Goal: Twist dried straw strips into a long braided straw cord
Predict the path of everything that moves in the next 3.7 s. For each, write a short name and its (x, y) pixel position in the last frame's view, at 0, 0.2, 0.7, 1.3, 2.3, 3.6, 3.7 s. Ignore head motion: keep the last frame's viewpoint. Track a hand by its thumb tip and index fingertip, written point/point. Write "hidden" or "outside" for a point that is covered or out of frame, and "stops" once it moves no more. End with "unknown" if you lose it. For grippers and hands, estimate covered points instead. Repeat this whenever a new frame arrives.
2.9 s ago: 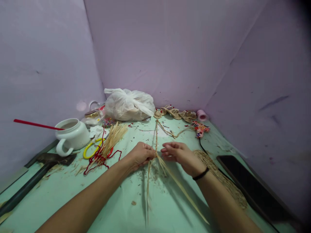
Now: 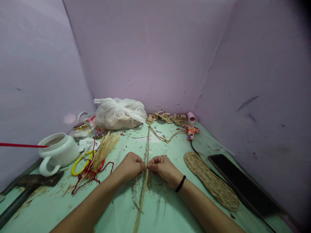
left hand: (144, 168)/(144, 172) (146, 175)/(146, 181) (148, 163)/(148, 168) (146, 170)/(143, 174) (144, 171)/(143, 175) (146, 172)/(146, 174) (146, 172)/(146, 174)
right hand: (149, 168)/(150, 169) (149, 168)/(149, 168) (146, 166)/(149, 170) (150, 171)/(150, 176) (148, 170)/(152, 173) (162, 176)/(163, 179) (166, 172)/(167, 173)

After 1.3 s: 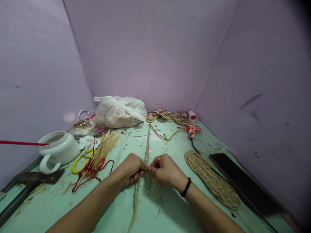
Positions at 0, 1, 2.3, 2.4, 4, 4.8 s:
dried straw strip: hidden hidden hidden hidden (164, 157) (197, 178)
right hand: (151, 170)/(151, 174) (148, 169)/(152, 172) (162, 175)/(164, 178) (166, 170)/(168, 172) (143, 135)/(149, 137) (165, 151)/(167, 158)

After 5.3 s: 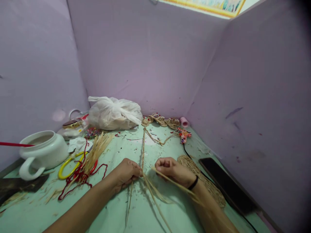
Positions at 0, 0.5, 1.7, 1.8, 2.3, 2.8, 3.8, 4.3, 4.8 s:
dried straw strip: (177, 184) (159, 199) (158, 202) (156, 199) (156, 200) (158, 196) (147, 203) (134, 198) (132, 204)
right hand: (156, 169)/(159, 171) (145, 173)/(145, 177) (144, 174)/(145, 181) (144, 174)/(145, 180) (145, 177)/(146, 177) (145, 173)/(146, 174) (146, 175)/(146, 179) (141, 169)/(145, 169) (143, 175)/(147, 177)

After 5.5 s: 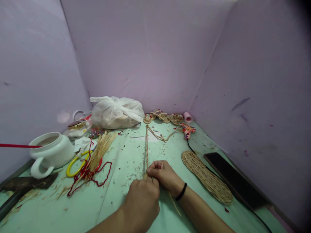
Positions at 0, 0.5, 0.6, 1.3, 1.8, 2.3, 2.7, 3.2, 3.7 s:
left hand: (152, 187)/(154, 186) (150, 173)/(152, 176) (151, 174)/(151, 176) (142, 182)/(148, 178) (149, 172)/(148, 177) (150, 173)/(148, 178) (152, 173)/(150, 175) (148, 176)/(146, 182) (150, 188)/(149, 190)
right hand: (148, 173)/(150, 173) (147, 173)/(149, 172) (146, 173)/(149, 172) (149, 172)/(151, 170) (150, 172)/(151, 173) (154, 178)/(154, 183) (155, 165)/(157, 171) (152, 173)/(154, 174) (150, 174)/(152, 175)

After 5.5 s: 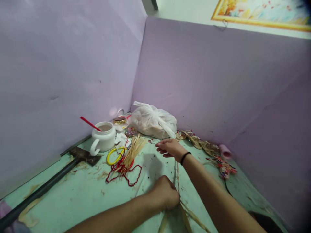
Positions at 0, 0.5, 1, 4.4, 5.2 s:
braided straw cord: (178, 184) (178, 182) (178, 181) hidden (185, 175)
dried straw strip: hidden (141, 142) (159, 128) hidden (171, 149)
right hand: (157, 146)/(158, 147) (139, 135)/(141, 136) (157, 122)/(157, 124) unknown

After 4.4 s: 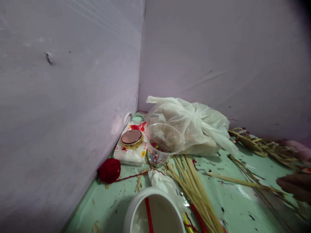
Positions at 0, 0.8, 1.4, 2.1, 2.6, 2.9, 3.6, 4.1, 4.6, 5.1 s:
dried straw strip: hidden (237, 178) (237, 178) (220, 174) outside outside hidden hidden hidden hidden

